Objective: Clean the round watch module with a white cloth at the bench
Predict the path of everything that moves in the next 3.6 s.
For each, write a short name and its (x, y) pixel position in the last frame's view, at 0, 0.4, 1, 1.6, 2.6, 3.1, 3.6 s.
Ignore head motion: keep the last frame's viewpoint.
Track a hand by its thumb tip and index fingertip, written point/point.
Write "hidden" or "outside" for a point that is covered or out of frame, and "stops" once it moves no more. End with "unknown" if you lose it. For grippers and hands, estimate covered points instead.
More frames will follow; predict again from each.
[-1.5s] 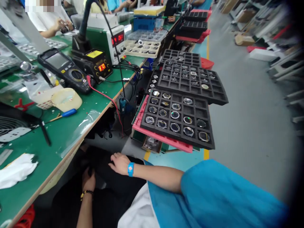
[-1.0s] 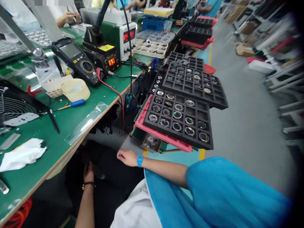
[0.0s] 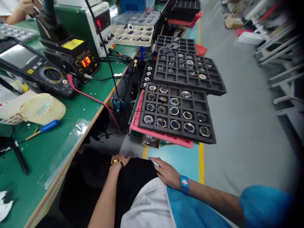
black smartphone: hidden hidden (162, 167) outside outside outside outside
left hand: (130, 158)/(125, 159) (128, 154)/(125, 157) (115, 163)/(119, 160) outside/(91, 218) outside/(90, 216) outside/(90, 212) outside/(89, 211)

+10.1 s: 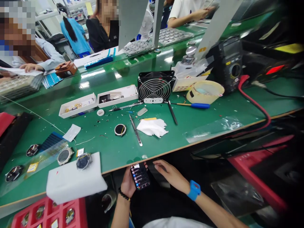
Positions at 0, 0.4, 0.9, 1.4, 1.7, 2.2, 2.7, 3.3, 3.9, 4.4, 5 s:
black smartphone: (140, 175) (136, 173) (130, 174) stops
left hand: (132, 163)/(140, 161) (133, 166)/(134, 160) (120, 161)/(126, 156) (120, 160)/(126, 155) (121, 160)/(128, 154) (122, 159)/(130, 154) (122, 159)/(130, 154) (123, 160)/(130, 154) (122, 160)/(129, 155) (122, 160)/(130, 156) (125, 162)/(132, 159)
right hand: (156, 166)/(153, 164) (153, 163)/(150, 161) (158, 157)/(156, 155) (177, 169)/(175, 160) (180, 164)/(179, 157) (177, 160)/(176, 156) stops

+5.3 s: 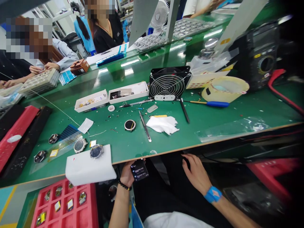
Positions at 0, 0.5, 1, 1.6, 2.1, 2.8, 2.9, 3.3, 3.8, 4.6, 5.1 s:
black smartphone: (139, 168) (139, 168) (136, 171) (143, 169) (147, 168) (142, 168) (140, 169) (141, 169) (148, 169) (160, 171) (167, 169)
left hand: (136, 158)/(139, 155) (138, 161)/(139, 155) (137, 166)/(136, 157) (142, 162)/(142, 156) (148, 163)/(147, 155) (143, 165)/(140, 153) (141, 165)/(139, 153) (136, 157)/(141, 156) (147, 163)/(149, 156) (148, 157)/(161, 157) (157, 157)/(162, 155)
right hand: (184, 161)/(182, 156) (180, 161)/(178, 157) (185, 159)/(184, 155) (210, 164)/(208, 158) (213, 167)/(210, 161) (184, 163)/(180, 158) (184, 162)/(181, 157) (194, 162)/(191, 156) (186, 168)/(181, 162) (165, 181)/(167, 158) (168, 183)/(175, 158)

